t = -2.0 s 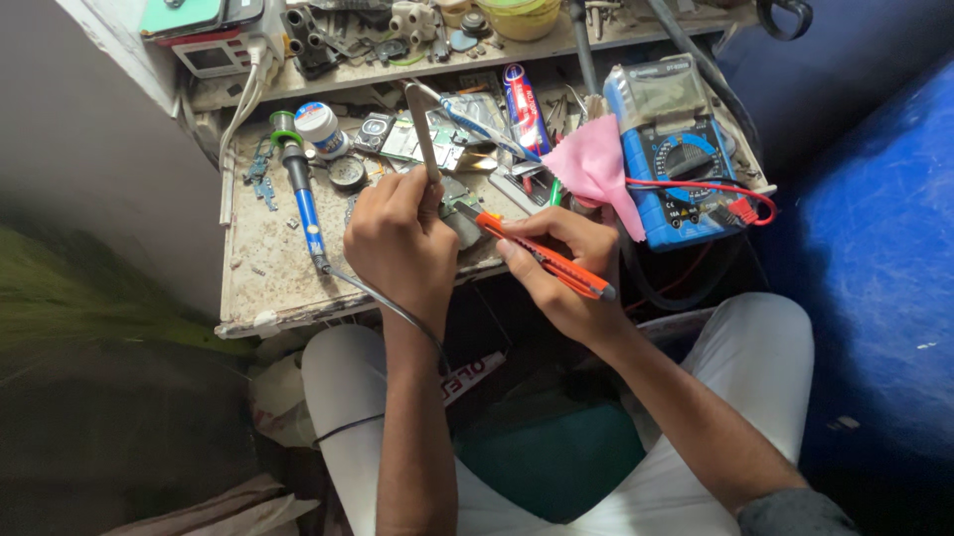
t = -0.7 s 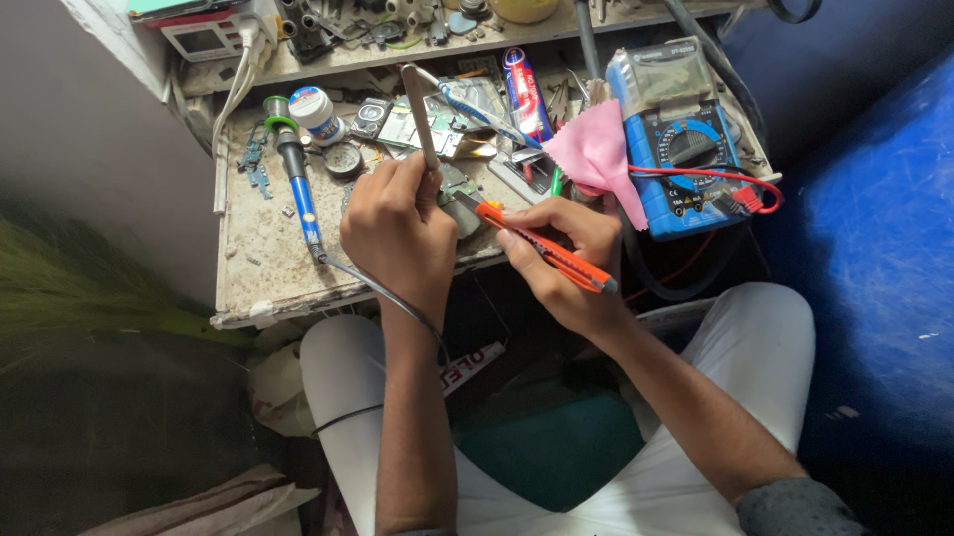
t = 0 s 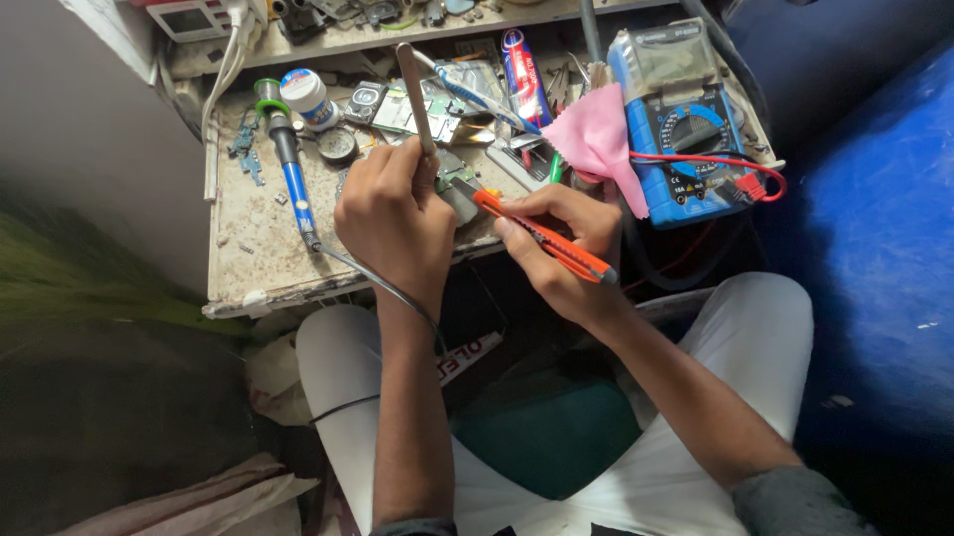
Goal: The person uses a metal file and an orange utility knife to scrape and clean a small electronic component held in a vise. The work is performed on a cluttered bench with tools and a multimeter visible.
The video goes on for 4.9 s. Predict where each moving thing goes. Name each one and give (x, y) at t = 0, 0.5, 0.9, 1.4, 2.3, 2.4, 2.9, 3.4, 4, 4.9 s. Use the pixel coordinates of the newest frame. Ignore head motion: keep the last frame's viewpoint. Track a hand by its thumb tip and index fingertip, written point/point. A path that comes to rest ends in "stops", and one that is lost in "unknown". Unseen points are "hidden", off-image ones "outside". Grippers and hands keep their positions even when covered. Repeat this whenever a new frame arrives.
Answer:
orange utility knife: (543, 235) (541, 233) (545, 231) (548, 227) (551, 236) (556, 233) (524, 87) (452, 76) (470, 91) (483, 95)
flat metal tweezers (file-like tool): (419, 110) (420, 116) (423, 116) (423, 108) (426, 113) (425, 113) (414, 119) (423, 135) (425, 93) (442, 120)
left hand: (427, 158)/(422, 153) (426, 161)/(422, 155) (428, 158)/(424, 150) (429, 157)/(426, 148) (432, 165)/(429, 154) (434, 164)/(430, 152) (427, 170)/(424, 165) (439, 157)/(426, 143) (444, 121)/(434, 87) (445, 130)/(433, 96)
right hand: (505, 219)/(506, 208) (506, 221)/(508, 210) (507, 219)/(509, 208) (509, 216)/(511, 205) (514, 222)/(513, 211) (517, 221)/(516, 210) (457, 95)/(462, 59) (390, 83)/(397, 75) (416, 75)/(407, 61) (411, 84)/(420, 67)

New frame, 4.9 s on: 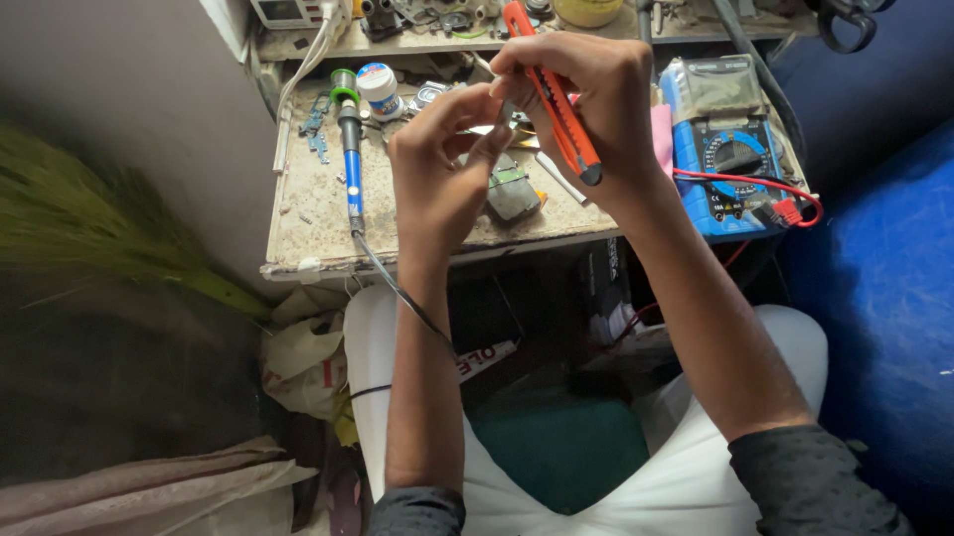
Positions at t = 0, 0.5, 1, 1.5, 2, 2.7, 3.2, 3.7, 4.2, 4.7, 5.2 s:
orange utility knife: (552, 92) (544, 79) (570, 98) (613, 209) (597, 220) (601, 212) (592, 213) stops
flat metal tweezers (file-like tool): (505, 113) (498, 101) (489, 90) (479, 96) (466, 103) (456, 104) (462, 108) stops
left hand: (505, 125)/(499, 91) (503, 122)/(499, 100) (494, 124)/(493, 100) (492, 123)/(489, 104) (486, 117)/(480, 101) (473, 119)/(472, 107) stops
right hand: (487, 72)/(498, 58) (477, 59)/(494, 44) (514, 79)/(531, 27) (580, 195)/(558, 164) (558, 199)/(543, 189) (560, 199)/(547, 183) (553, 199)/(557, 190) stops

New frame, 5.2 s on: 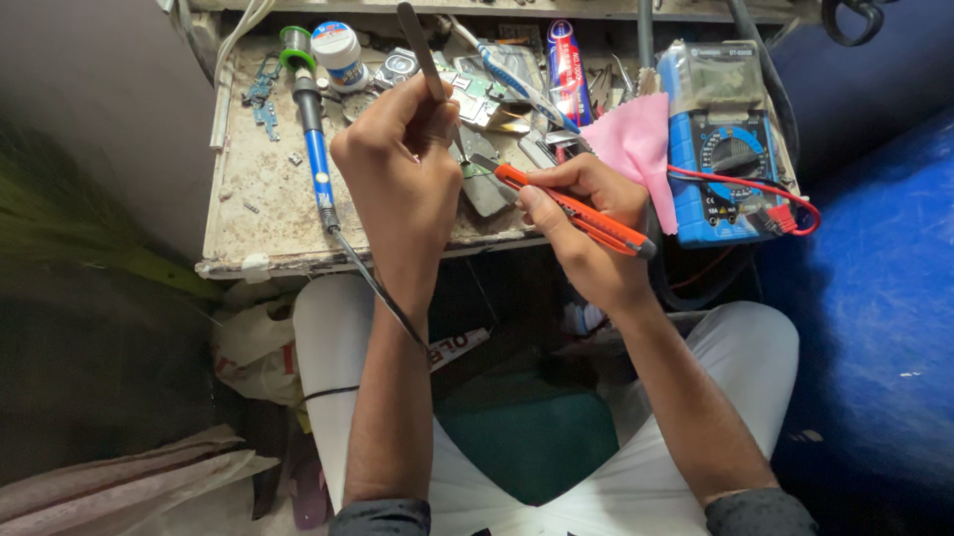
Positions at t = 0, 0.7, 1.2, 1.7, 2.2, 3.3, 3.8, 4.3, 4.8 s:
orange utility knife: (572, 208) (575, 207) (582, 230) (584, 227) (584, 225) (573, 230) stops
right hand: (530, 192)/(532, 183) (533, 189)/(532, 180) (543, 208)/(545, 198) (543, 204)/(544, 198) (541, 204)/(542, 198) (535, 208)/(537, 202) stops

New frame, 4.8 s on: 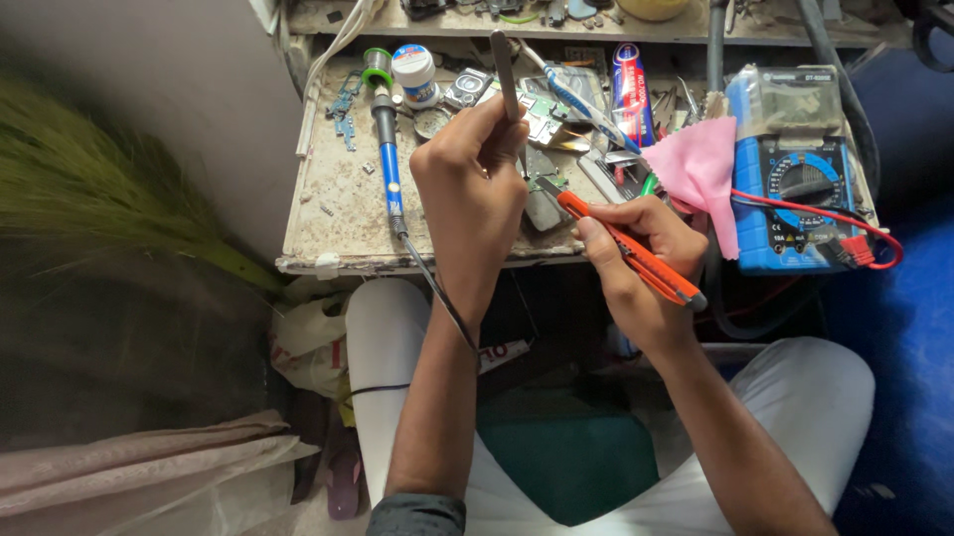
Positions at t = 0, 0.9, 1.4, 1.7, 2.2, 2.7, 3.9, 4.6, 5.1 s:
orange utility knife: (628, 249) (619, 260) (647, 239) (646, 237) (626, 253) stops
right hand: (589, 221)/(593, 214) (580, 245)/(584, 224) (614, 220)/(603, 213) (619, 210)/(608, 208) (591, 233)/(594, 214) (607, 221)/(602, 211) stops

